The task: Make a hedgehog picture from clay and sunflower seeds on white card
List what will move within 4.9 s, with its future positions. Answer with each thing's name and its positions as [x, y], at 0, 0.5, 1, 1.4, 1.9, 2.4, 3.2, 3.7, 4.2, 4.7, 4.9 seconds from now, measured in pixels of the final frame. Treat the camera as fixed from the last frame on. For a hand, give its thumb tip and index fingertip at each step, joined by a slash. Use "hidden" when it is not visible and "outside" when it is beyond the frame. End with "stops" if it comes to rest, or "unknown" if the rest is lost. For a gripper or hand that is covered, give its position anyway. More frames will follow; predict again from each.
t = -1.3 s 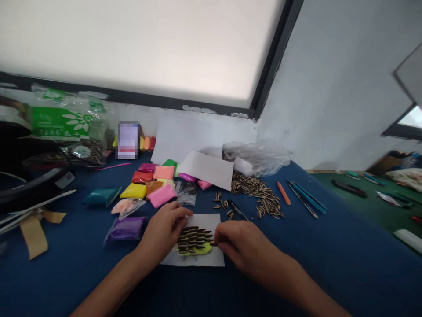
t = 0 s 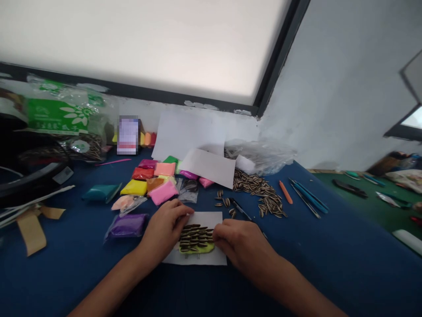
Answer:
striped sunflower seed: hidden hidden hidden hidden hidden hidden hidden hidden [227, 206] [217, 205] [223, 209]
right hand: [216, 238]/[217, 246] [215, 236]/[218, 248] [215, 239]/[217, 248] [223, 231]/[220, 239] [235, 214]/[227, 216] [211, 246]/[206, 217] [229, 207]/[224, 199] [226, 205]/[222, 208] [231, 202]/[226, 204] [229, 208]/[214, 208] [232, 207]/[220, 211]

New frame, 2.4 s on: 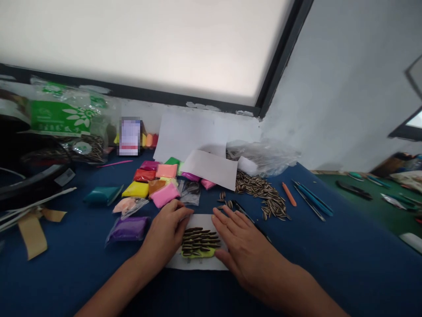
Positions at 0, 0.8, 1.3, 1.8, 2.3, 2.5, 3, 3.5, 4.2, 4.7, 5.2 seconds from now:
striped sunflower seed: hidden hidden hidden [230, 209] [220, 208] [226, 212] hidden hidden hidden hidden [233, 236]
left hand: [187, 215]/[196, 215] [187, 215]/[197, 214] [188, 216]/[196, 216] [186, 211]/[193, 210] [185, 215]/[195, 214] [187, 214]/[191, 219] [188, 211]/[199, 207] [194, 213]/[197, 205] [188, 213]/[189, 221] [187, 211]/[191, 215] [187, 213]/[195, 213]
right hand: [214, 250]/[208, 220] [232, 210]/[226, 202] [229, 208]/[225, 211] [234, 205]/[229, 207] [233, 212]/[217, 211] [235, 210]/[223, 214] [240, 217]/[234, 217] [238, 223]/[232, 226] [243, 233]/[238, 232] [240, 233]/[233, 234] [244, 234]/[242, 240]

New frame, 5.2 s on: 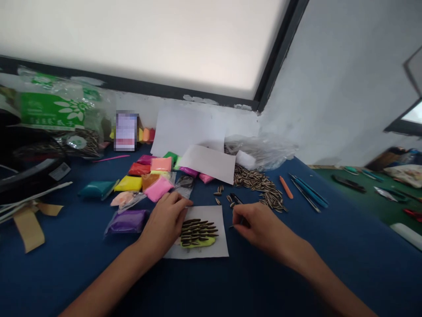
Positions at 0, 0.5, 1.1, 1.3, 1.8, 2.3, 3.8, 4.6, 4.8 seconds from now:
striped sunflower seed: [231, 227] [224, 239] [214, 238] [213, 237] [212, 237] [211, 238] [214, 238] hidden hidden
right hand: [241, 225]/[240, 230] [229, 232]/[227, 242] [219, 233]/[221, 246] [218, 234]/[219, 244] [218, 234]/[217, 246] [216, 232]/[219, 246] [233, 218]/[230, 222] [224, 203]/[222, 206] [224, 202]/[223, 205]

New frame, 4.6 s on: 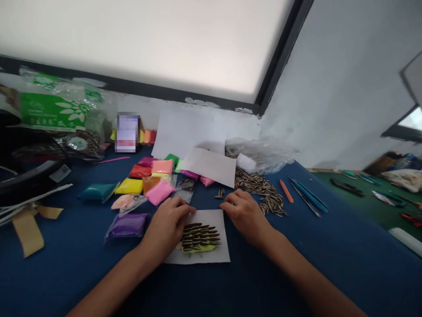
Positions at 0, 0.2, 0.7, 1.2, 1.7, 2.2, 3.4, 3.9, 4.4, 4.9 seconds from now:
striped sunflower seed: [221, 204] [221, 204] [225, 213] [208, 251] [205, 248] [205, 247] hidden hidden hidden hidden
right hand: [225, 207]/[223, 210] [225, 205]/[223, 208] [229, 214]/[225, 216] [216, 245]/[218, 255] [216, 243]/[216, 255] [217, 240]/[214, 256] [215, 245]/[204, 236] [216, 248]/[206, 237] [176, 293]/[183, 225] [172, 297]/[180, 229]

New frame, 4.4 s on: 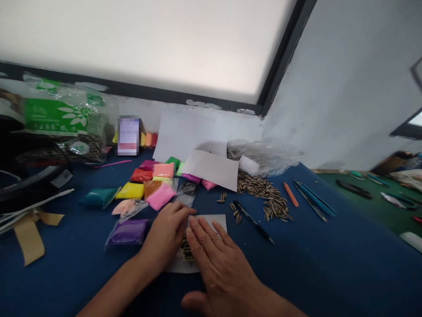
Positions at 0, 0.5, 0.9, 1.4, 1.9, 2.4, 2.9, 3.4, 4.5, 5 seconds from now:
left hand: [185, 218]/[198, 214] [184, 215]/[197, 214] [184, 216]/[196, 214] [185, 216]/[197, 214] [187, 215]/[192, 222] [185, 213]/[193, 217] [185, 216]/[194, 218] [175, 213]/[184, 209] [165, 208]/[178, 205] [167, 210]/[182, 204]
right hand: [177, 306]/[184, 232] [173, 309]/[182, 236] [172, 310]/[182, 235] [198, 255]/[201, 215] [238, 228]/[221, 207] [241, 224]/[223, 206] [242, 221]/[223, 206] [234, 226]/[218, 217] stops

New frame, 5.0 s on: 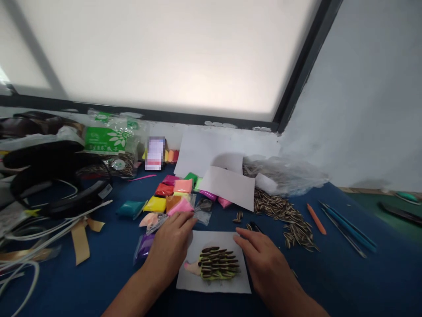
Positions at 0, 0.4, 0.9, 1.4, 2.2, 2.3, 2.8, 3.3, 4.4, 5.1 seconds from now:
bag of brown clay: [173, 203] [177, 202] [169, 201] [219, 246] [218, 257] [219, 257] [220, 263] stops
left hand: [185, 227]/[199, 221] [176, 214]/[185, 204] [172, 200]/[173, 200] [220, 250]/[223, 236] [228, 262]/[225, 243] [231, 265]/[225, 247] [230, 261]/[228, 262] [238, 273]/[228, 277] [236, 267]/[224, 272] [237, 268]/[226, 273]
right hand: [253, 252]/[233, 237] [252, 251]/[233, 242] [249, 253]/[232, 246] [248, 244]/[235, 243] [236, 264]/[231, 269] [236, 265]/[232, 270] [237, 264]/[233, 273] [234, 269]/[244, 282] [237, 276]/[232, 277] [234, 270]/[230, 276]

